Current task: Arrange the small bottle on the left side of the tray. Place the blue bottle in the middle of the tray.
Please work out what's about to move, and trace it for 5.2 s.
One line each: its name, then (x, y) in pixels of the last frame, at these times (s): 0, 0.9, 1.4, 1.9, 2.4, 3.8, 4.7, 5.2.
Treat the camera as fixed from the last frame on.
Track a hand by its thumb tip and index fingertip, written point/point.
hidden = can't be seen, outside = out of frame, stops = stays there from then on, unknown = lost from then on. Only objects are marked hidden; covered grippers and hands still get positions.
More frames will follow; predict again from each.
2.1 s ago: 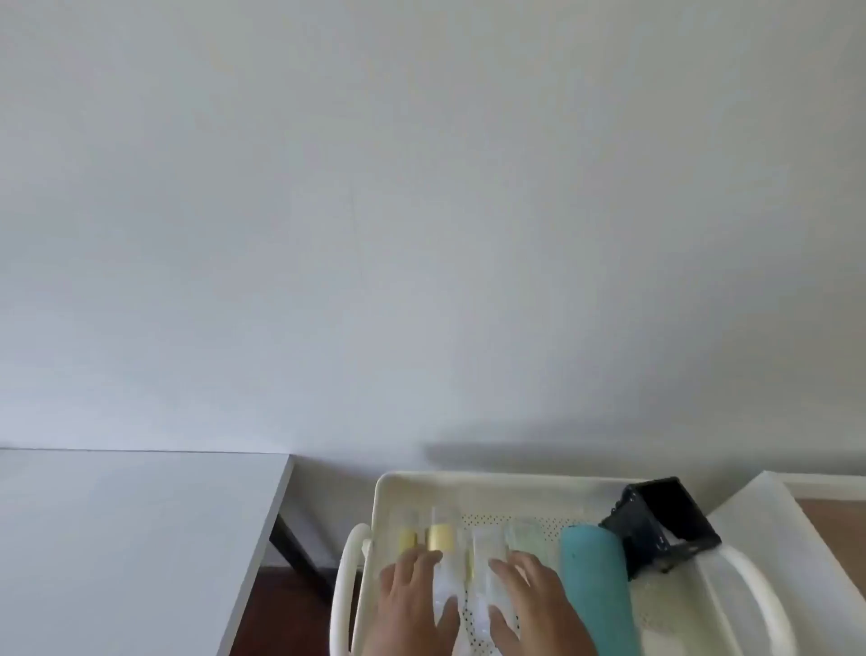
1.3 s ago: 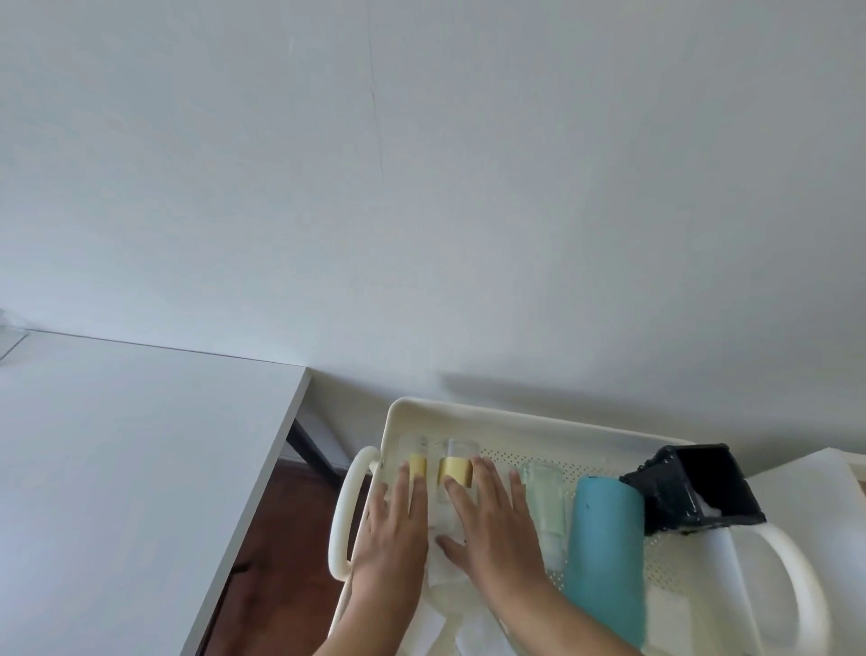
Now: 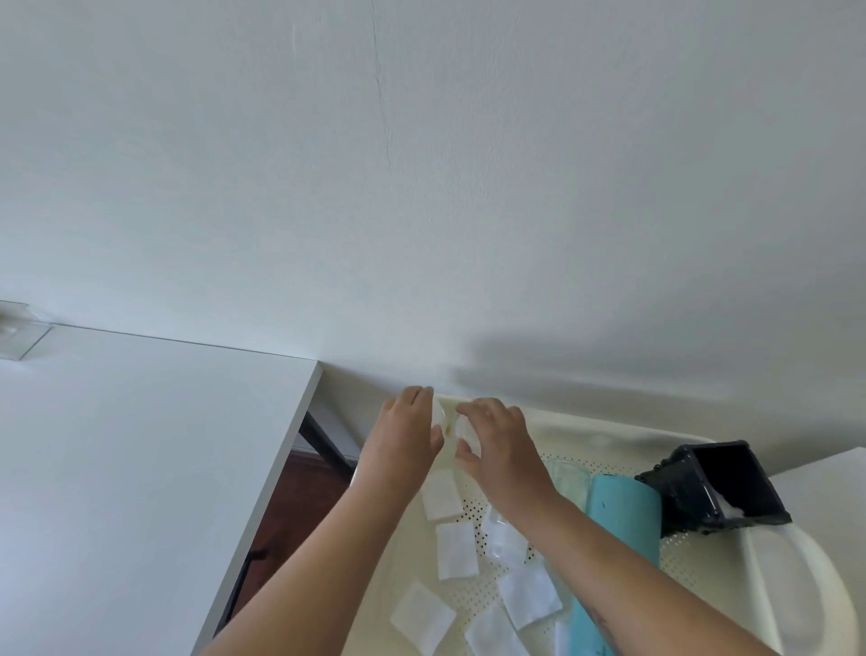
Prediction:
small clear bottle: (503, 538) (503, 538) (529, 520) (521, 516) (515, 506) (530, 449) (541, 451) (541, 451)
small pale green bottle: (568, 484) (570, 492) (571, 495) (564, 488) (560, 486) (557, 449) (567, 449) (567, 449)
large blue bottle with gold cap: (620, 541) (620, 541) (620, 541) (620, 541) (620, 541) (620, 541) (620, 541) (639, 596)
left hand: (434, 422)/(428, 399) (480, 489)/(470, 448) (524, 555)/(496, 497) (523, 548)/(490, 493) (503, 534)/(480, 488) (518, 445)/(527, 400) (597, 595)/(579, 541) (609, 613)/(588, 583)
right hand: (463, 440)/(459, 406) (537, 498)/(535, 462) (546, 541)/(553, 487) (539, 534)/(545, 482) (554, 535)/(556, 489) (553, 457)/(557, 411) (655, 596)/(660, 558) (645, 620)/(664, 584)

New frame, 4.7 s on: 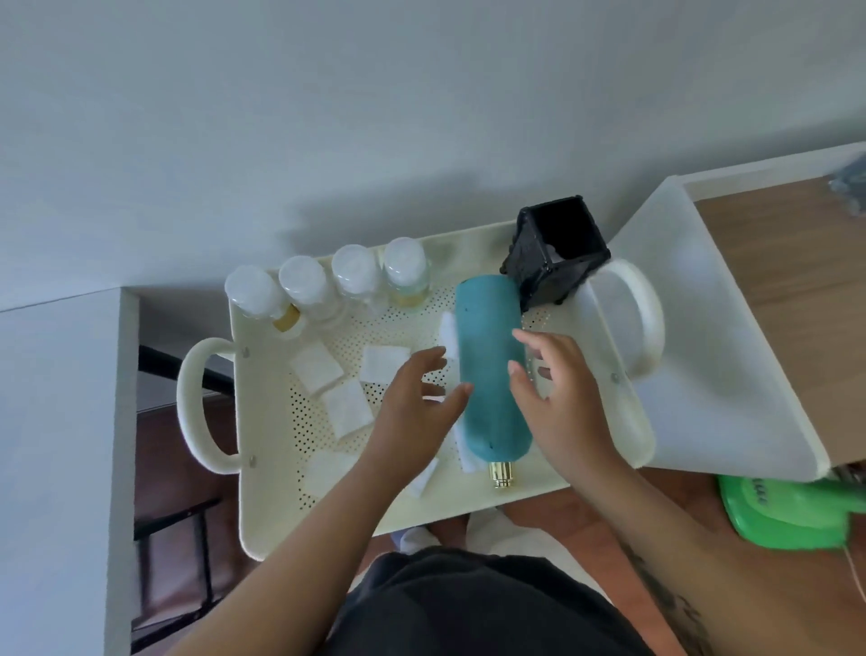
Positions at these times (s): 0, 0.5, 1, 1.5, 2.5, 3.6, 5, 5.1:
large blue bottle with gold cap: (491, 369) (495, 368) (498, 343) (488, 293) (473, 244) (473, 241) stops
left hand: (469, 385)/(447, 349) (482, 395)/(466, 381) (470, 352)/(460, 345) (444, 281)/(452, 279) (444, 186)/(448, 194) (463, 199)/(446, 182) (315, 368)/(304, 352) (306, 364)/(295, 343)
right hand: (514, 364)/(514, 332) (512, 386)/(524, 352) (522, 344)/(519, 315) (534, 292)/(506, 257) (507, 205)/(504, 173) (501, 204)/(499, 169) (388, 360)/(386, 340) (382, 357)/(383, 336)

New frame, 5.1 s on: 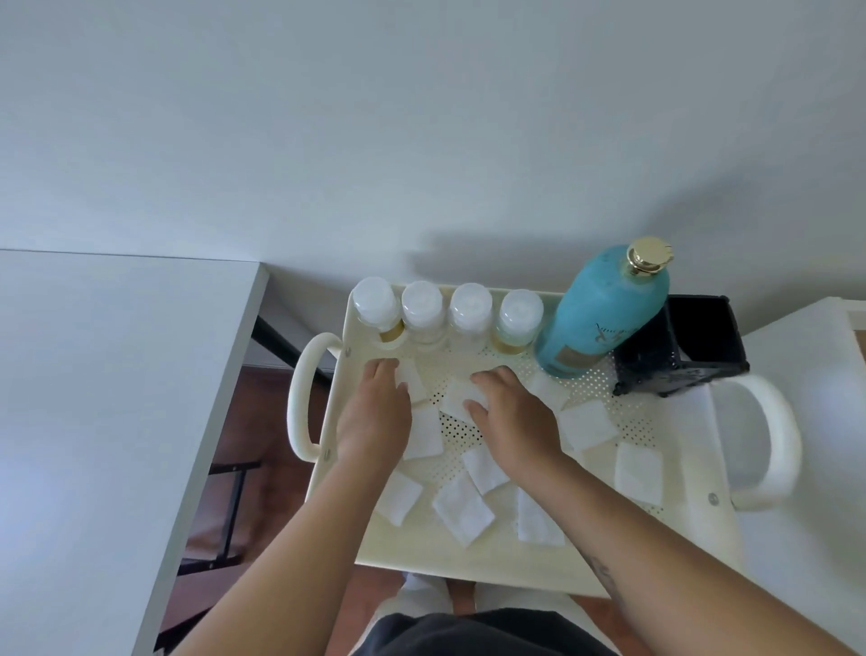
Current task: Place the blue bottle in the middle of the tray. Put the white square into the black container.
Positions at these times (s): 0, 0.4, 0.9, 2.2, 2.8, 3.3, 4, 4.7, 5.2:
white square cotton pad: (410, 381) (409, 380) (412, 379) (681, 385) (694, 384) (747, 375) (727, 328) (707, 342) hidden
white square cotton pad: (460, 399) (461, 401) (479, 391) (692, 330) (676, 346) hidden hidden hidden hidden
white square cotton pad: (424, 431) (424, 431) (424, 431) (424, 431) (424, 431) (424, 431) (424, 431) (424, 431) (445, 422)
left hand: (398, 380)/(392, 356) (386, 381)/(386, 365) (415, 376)/(406, 379) (600, 370)/(598, 372) (611, 373)/(610, 377) (670, 371)/(673, 372) (550, 382)/(550, 384) (433, 417)/(413, 394) (440, 409)/(439, 407)
right hand: (470, 396)/(474, 374) (475, 401)/(477, 390) (483, 393)/(492, 403) (719, 332)/(733, 325) (686, 352)/(692, 376) (711, 359)/(703, 349) (709, 328)/(717, 339) (688, 342)/(685, 376) (698, 342)/(695, 342)

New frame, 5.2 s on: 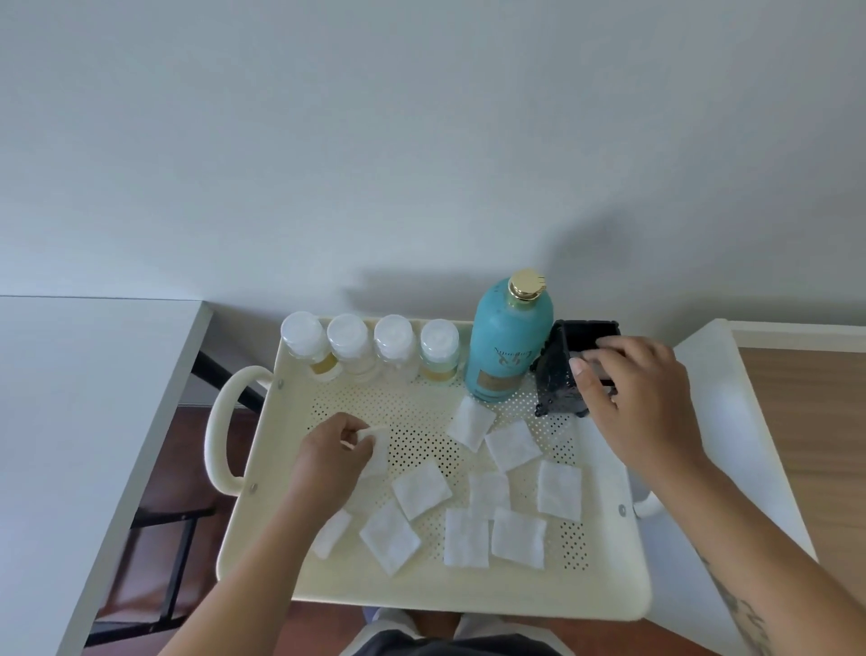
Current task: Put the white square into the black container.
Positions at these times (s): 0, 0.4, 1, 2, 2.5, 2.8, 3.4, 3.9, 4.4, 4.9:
white square cotton pad: (372, 449) (504, 408) (605, 353) (590, 366) hidden hidden hidden hidden hidden hidden
white square cotton pad: (421, 488) (421, 488) (421, 488) (432, 462) (503, 425) (543, 396) (581, 345) (586, 349) (584, 351) hidden
white square cotton pad: (330, 533) (330, 533) (330, 533) (330, 533) (330, 533) (330, 533) (330, 533) (327, 537) (350, 492) (545, 459)
left hand: (368, 437)/(367, 434) (488, 394)/(477, 390) (449, 429)/(440, 421) (429, 449)/(421, 452) (502, 416)/(497, 417) (484, 422)/(475, 417) (331, 503)/(325, 480) (312, 517)/(314, 501) (334, 472)/(335, 472) (496, 418)/(491, 421)
right hand: (585, 361)/(590, 362) (538, 400)/(548, 393) (616, 346)/(621, 350) (576, 368)/(588, 390) (525, 430)/(519, 427) (559, 393)/(555, 393) (590, 346)/(595, 327) (599, 352)/(605, 318) (569, 366)/(583, 379) (566, 397)/(562, 386)

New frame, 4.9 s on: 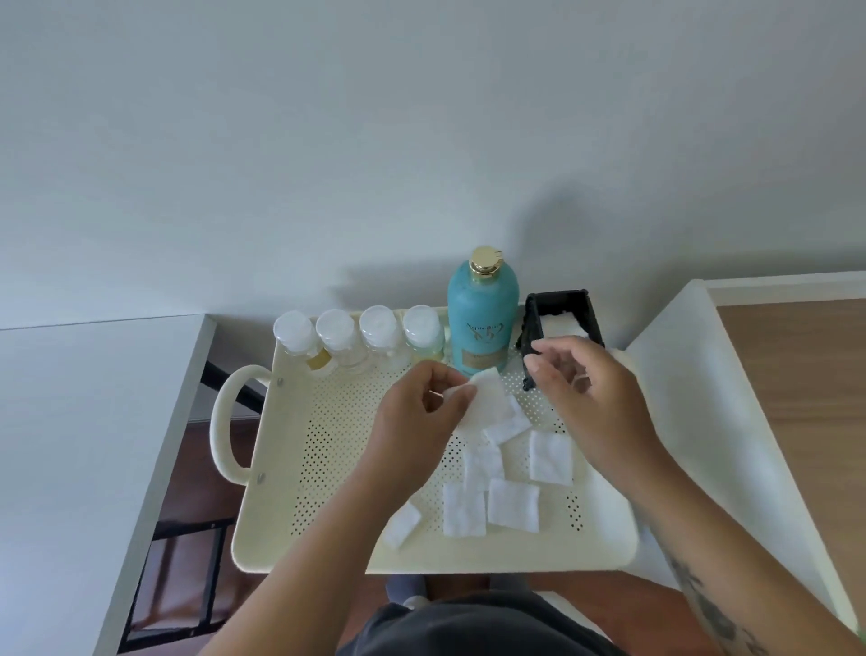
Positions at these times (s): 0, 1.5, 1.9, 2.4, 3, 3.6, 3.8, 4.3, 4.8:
white square cotton pad: (482, 400) (552, 313) hidden hidden hidden hidden hidden hidden hidden
white square cotton pad: (402, 523) (403, 513) (432, 447) (505, 390) (544, 342) (560, 324) stops
white square cotton pad: (464, 509) (464, 509) (464, 509) (464, 509) (464, 509) (464, 509) (464, 509) (466, 515) (483, 417)
left hand: (469, 387)/(465, 390) (400, 492)/(396, 483) (427, 432)/(422, 431) (499, 376)/(487, 380) (483, 401)/(475, 396) (459, 495)/(452, 468) (461, 498)/(454, 472) (452, 489)/(448, 489) (470, 404)/(467, 401)
right hand: (531, 360)/(528, 351) (550, 341)/(553, 338) (546, 346)/(550, 332) (525, 385)/(521, 382) (557, 335)/(557, 345) (585, 298)/(583, 278) (561, 340)/(556, 323) (545, 353)/(551, 337) (504, 406)/(506, 389)

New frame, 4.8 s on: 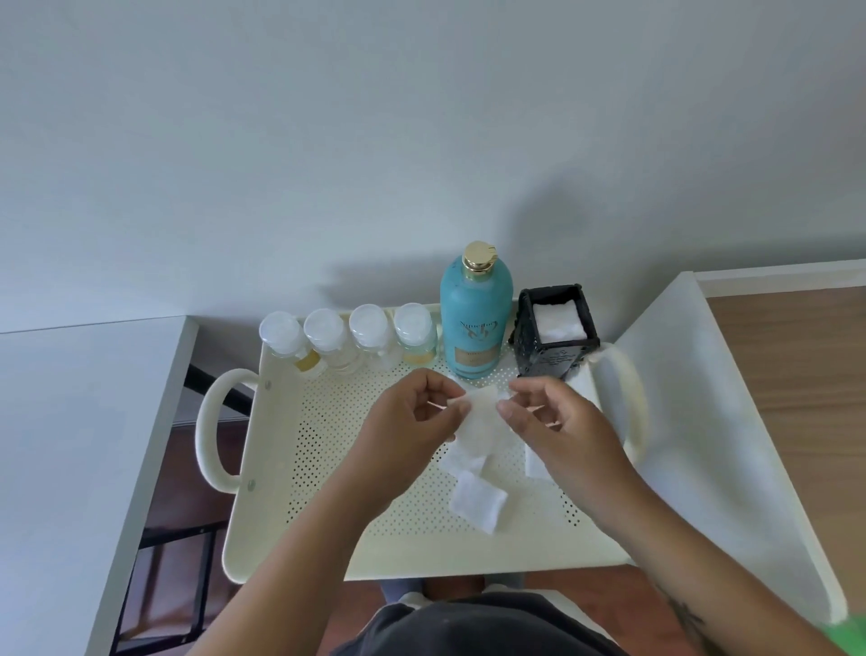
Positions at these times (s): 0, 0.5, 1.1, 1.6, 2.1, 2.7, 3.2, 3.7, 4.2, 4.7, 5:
white square cotton pad: (480, 418) (535, 347) (554, 314) (555, 315) (558, 313) (558, 313) hidden hidden hidden hidden hidden
white square cotton pad: (478, 502) (478, 502) (478, 502) (488, 477) (489, 382) (523, 336) (555, 308) (552, 309) (553, 311) (558, 305) (558, 305)
white square cotton pad: (461, 460) (461, 460) (461, 460) (461, 460) (461, 460) (461, 460) (461, 460) (474, 448) (471, 416) (509, 329) (533, 318)
left hand: (467, 404)/(464, 402) (473, 421)/(469, 408) (475, 489)/(470, 469) (467, 489)/(471, 468) (468, 414)/(465, 415) (473, 407)/(464, 410) (462, 455)/(448, 440) (449, 459)/(451, 456) (448, 435)/(446, 435) (485, 364)/(482, 362) (477, 375)/(473, 377)
right hand: (502, 406)/(503, 388) (556, 336)/(558, 336) (571, 302)/(582, 297) (542, 355)/(548, 342) (528, 379)/(529, 367) (536, 344)/(534, 345) (561, 304)/(565, 301) (544, 338)/(546, 326) (547, 339)/(551, 347) (517, 353)/(517, 343) (540, 329)/(540, 333)

